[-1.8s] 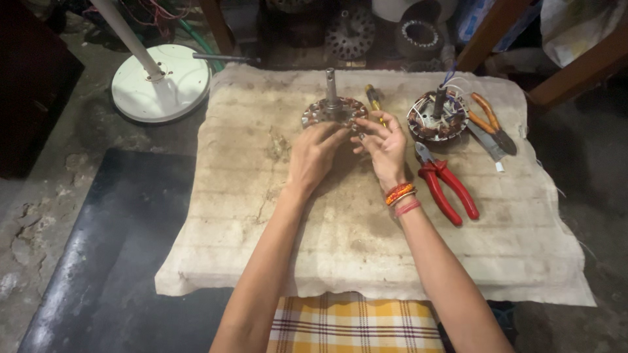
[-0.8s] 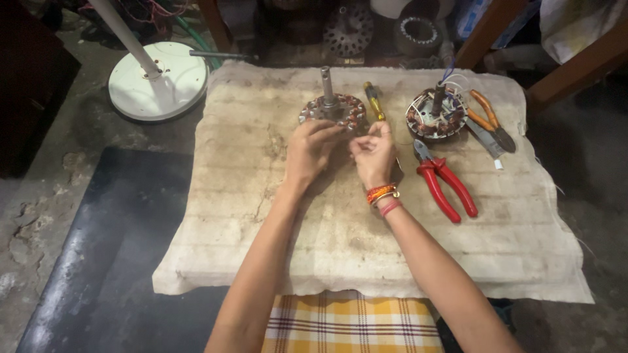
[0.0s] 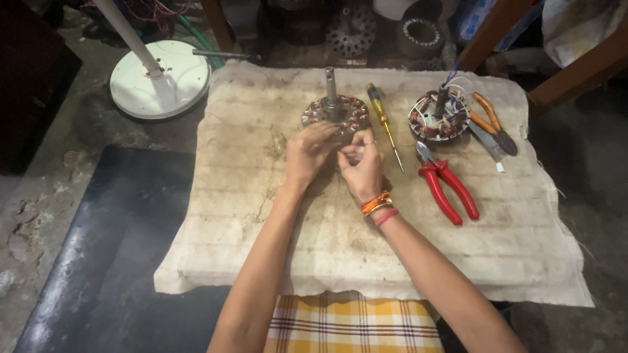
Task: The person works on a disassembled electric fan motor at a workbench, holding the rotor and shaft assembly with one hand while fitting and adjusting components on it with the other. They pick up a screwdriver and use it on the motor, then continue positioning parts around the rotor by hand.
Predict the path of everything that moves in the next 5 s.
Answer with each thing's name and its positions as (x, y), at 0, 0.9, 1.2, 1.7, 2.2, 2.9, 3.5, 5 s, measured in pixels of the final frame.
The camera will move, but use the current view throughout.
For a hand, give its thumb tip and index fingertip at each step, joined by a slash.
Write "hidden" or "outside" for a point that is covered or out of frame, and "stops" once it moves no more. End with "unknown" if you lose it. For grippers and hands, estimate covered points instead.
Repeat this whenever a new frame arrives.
left hand: (335, 141)/(336, 124) (339, 146)/(337, 126) (341, 142)/(340, 127) (342, 143)/(339, 127) (328, 141)/(313, 107) (230, 120)/(237, 111) (304, 139)/(314, 130) (315, 144)/(312, 115)
right hand: (340, 152)/(352, 143) (353, 149)/(352, 133) (368, 158)/(349, 141) (365, 148)/(346, 133) (353, 149)/(350, 132) (351, 149)/(353, 137) (354, 149)/(354, 138) (356, 146)/(359, 140)

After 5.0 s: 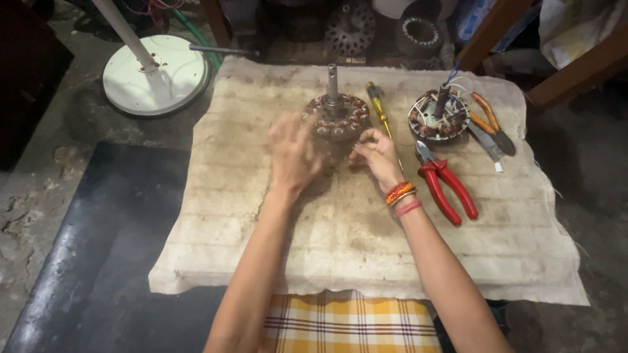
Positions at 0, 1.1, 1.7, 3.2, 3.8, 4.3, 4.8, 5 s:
left hand: (314, 142)/(311, 113) (328, 144)/(335, 127) (335, 142)/(332, 125) (331, 144)/(333, 122) (330, 147)/(342, 126) (330, 148)/(351, 125) (332, 153)/(351, 132) (333, 154)/(351, 132)
right hand: (354, 144)/(358, 138) (344, 154)/(338, 143) (345, 145)/(355, 127) (349, 133)/(355, 128) (352, 126)/(356, 120) (359, 123)/(365, 114) (361, 124)/(373, 114) (362, 126)/(373, 114)

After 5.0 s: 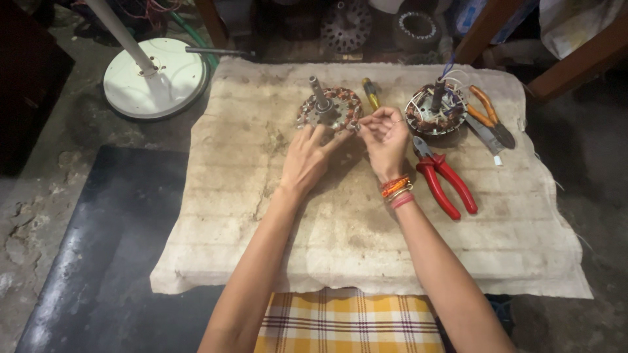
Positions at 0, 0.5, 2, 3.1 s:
right hand: (360, 123)/(371, 111) (341, 146)/(362, 113) (366, 129)/(390, 97) (364, 129)/(384, 101)

